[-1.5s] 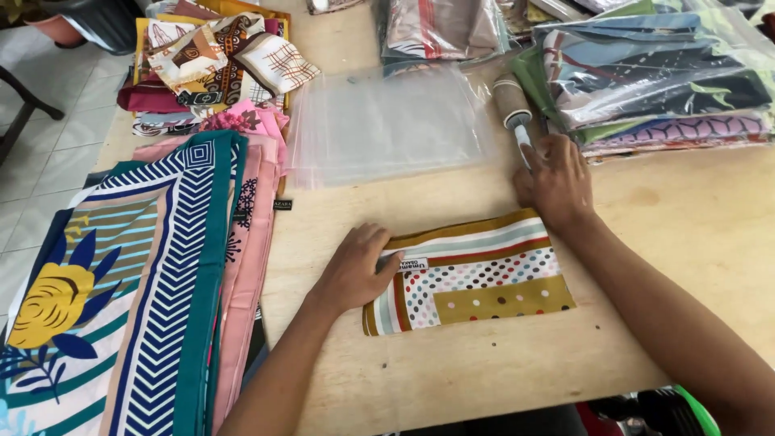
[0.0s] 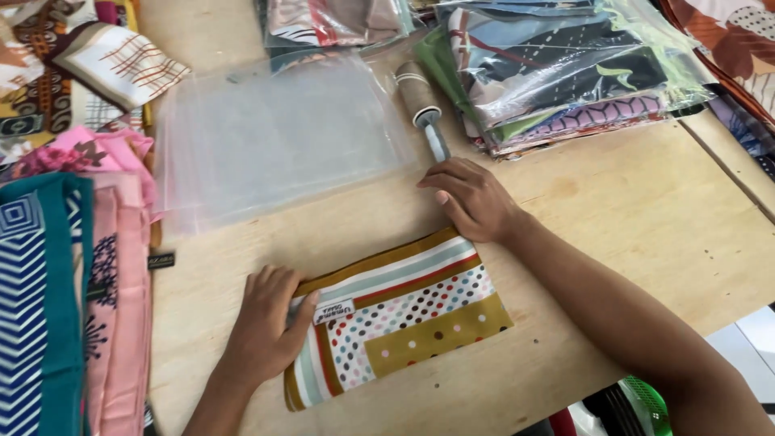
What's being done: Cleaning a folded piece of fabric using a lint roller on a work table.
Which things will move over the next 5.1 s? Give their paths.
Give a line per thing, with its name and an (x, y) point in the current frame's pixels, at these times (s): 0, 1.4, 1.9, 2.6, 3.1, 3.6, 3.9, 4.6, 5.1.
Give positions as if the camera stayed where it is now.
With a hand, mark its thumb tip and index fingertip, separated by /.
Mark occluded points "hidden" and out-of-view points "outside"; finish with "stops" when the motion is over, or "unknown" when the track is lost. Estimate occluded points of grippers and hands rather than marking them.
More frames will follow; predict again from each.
folded mustard polka-dot fabric: (395, 315) (388, 296) (388, 304) (386, 306) (385, 283) (391, 302) stops
lint roller with gray-white handle: (426, 115) (426, 115) (426, 115) (426, 115) (426, 115) (426, 115) (449, 133) (526, 280) (535, 289)
left hand: (317, 295)/(309, 285) (299, 277)/(308, 262) (297, 287)/(301, 275) (304, 295)/(301, 273) (296, 361)/(318, 364) (292, 332)/(287, 280) (318, 339)/(312, 276) (343, 363)/(315, 267) (342, 363)/(317, 267)
right hand: (440, 194)/(421, 187) (432, 250)/(406, 229) (434, 261)/(409, 234) (452, 266)/(448, 247) (481, 285)/(476, 293) (450, 187)/(470, 172) (447, 151)/(464, 151) (544, 341)/(558, 313) (556, 349)/(570, 327)

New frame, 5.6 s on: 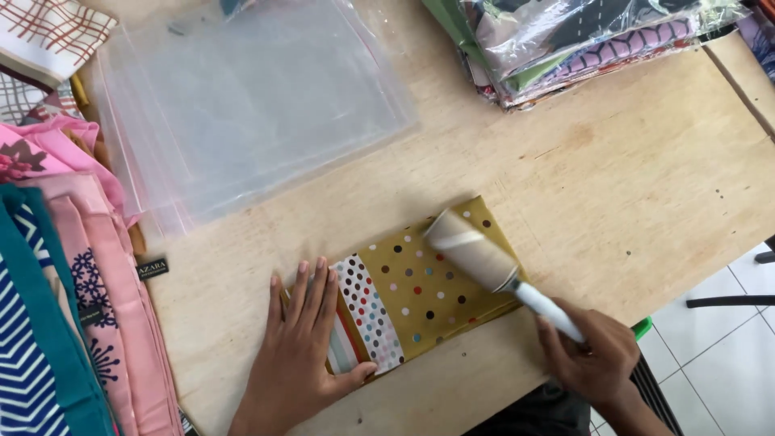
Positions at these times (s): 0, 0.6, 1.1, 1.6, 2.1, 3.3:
lint roller with gray-white handle: (506, 280) (504, 280) (481, 303) (558, 266) (505, 294) (506, 292)
right hand: (540, 321)/(544, 301) (551, 322)/(559, 299) (507, 355)/(508, 345) (562, 345)/(563, 337) (536, 354)/(537, 352) (538, 359)/(542, 357)

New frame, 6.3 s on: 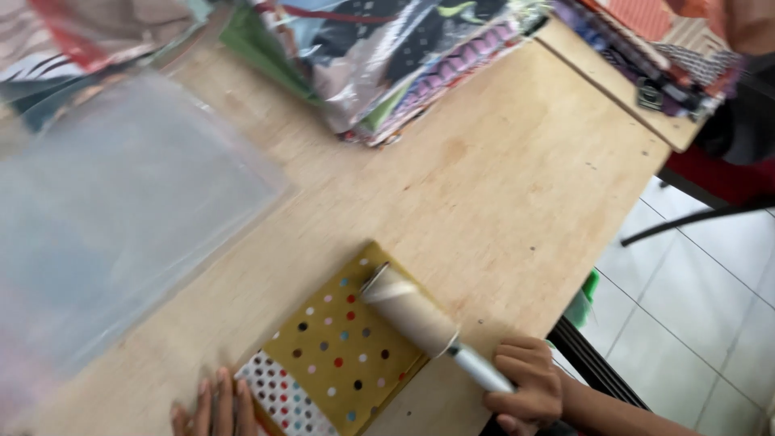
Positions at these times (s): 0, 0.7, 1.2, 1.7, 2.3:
lint roller with gray-white handle: (444, 343) (442, 372) outside outside outside
left hand: (258, 413)/(241, 381) outside outside outside outside
right hand: (504, 423)/(499, 399) outside outside unknown

